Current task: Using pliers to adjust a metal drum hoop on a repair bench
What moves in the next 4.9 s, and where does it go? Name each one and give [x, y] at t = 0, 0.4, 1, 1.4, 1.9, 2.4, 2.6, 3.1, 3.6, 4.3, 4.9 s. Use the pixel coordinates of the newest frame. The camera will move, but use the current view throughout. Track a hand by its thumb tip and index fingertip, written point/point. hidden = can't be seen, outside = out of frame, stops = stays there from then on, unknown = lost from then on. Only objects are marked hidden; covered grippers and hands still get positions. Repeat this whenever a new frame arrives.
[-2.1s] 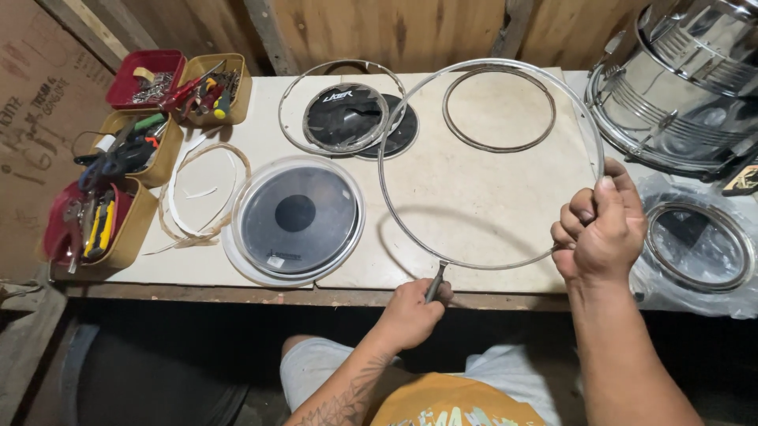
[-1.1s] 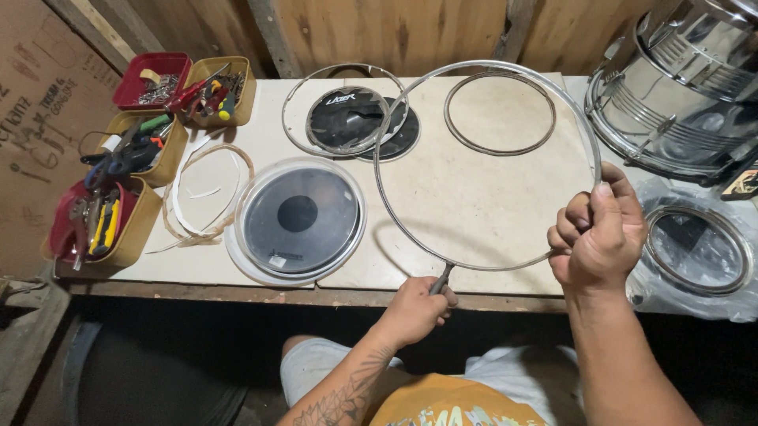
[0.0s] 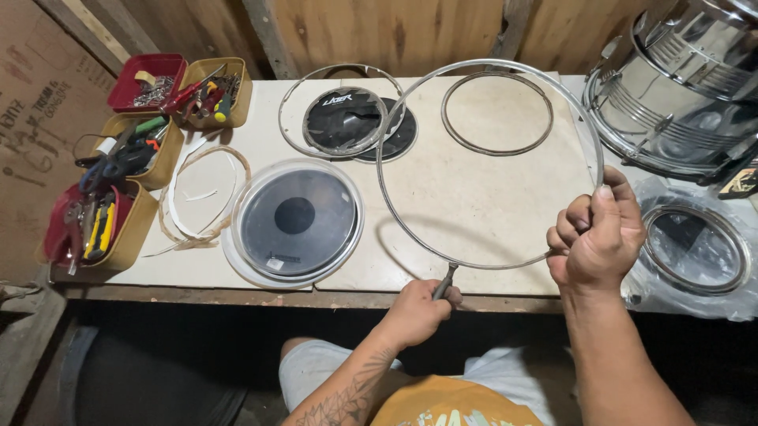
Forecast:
dark metal pliers: [444, 284] [444, 282] [423, 276] [420, 277] [426, 279] [424, 278] [424, 282] [430, 285] [433, 283] [428, 282] [435, 283]
left hand: [444, 310]/[459, 303] [445, 304]/[456, 303] [421, 295]/[429, 299] [417, 300]/[431, 290] [423, 300]/[437, 293] [429, 292]/[423, 302] [422, 301]/[430, 302] [426, 309]/[442, 305] [431, 305]/[445, 302] [426, 304]/[434, 304] [434, 308]/[449, 302]
right hand: [604, 189]/[602, 175] [599, 190]/[598, 177] [599, 182]/[588, 167] [619, 170]/[609, 160] [612, 175]/[602, 166] [607, 177]/[596, 168] [611, 167]/[604, 157] [617, 172]/[611, 161] [620, 175]/[612, 163] [617, 171]/[609, 163] [613, 176]/[606, 164]

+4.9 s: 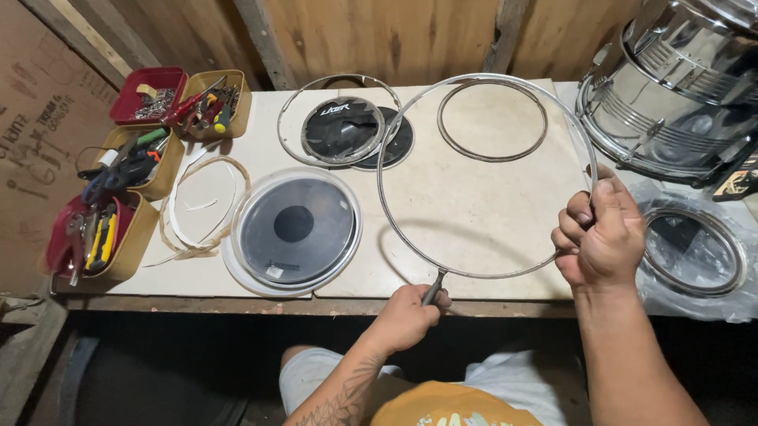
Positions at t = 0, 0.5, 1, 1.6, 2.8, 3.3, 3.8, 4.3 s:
left hand: [432, 313]/[447, 308] [433, 306]/[445, 310] [429, 314]/[443, 310] [438, 318]/[451, 314] [440, 318]/[458, 310] [437, 309]/[449, 309] [423, 303]/[421, 311] [426, 312]/[440, 305]
right hand: [604, 180]/[597, 168] [599, 187]/[590, 175] [599, 183]/[591, 172] [598, 188]/[589, 177] [600, 186]/[590, 176] [597, 188]/[585, 181] [596, 187]/[591, 172] [606, 187]/[604, 175]

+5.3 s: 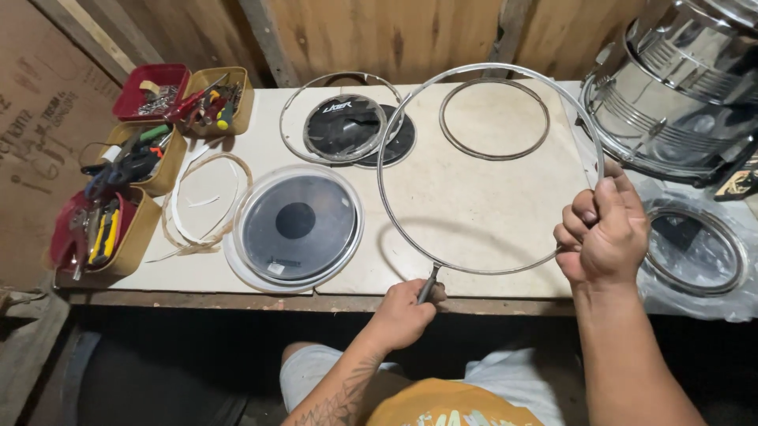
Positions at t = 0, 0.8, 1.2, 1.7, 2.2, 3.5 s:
left hand: [426, 309]/[443, 299] [433, 308]/[449, 304] [433, 306]/[440, 309] [431, 312]/[448, 303] [437, 312]/[453, 303] [441, 314]/[457, 303]
right hand: [607, 179]/[604, 165] [605, 188]/[602, 175] stops

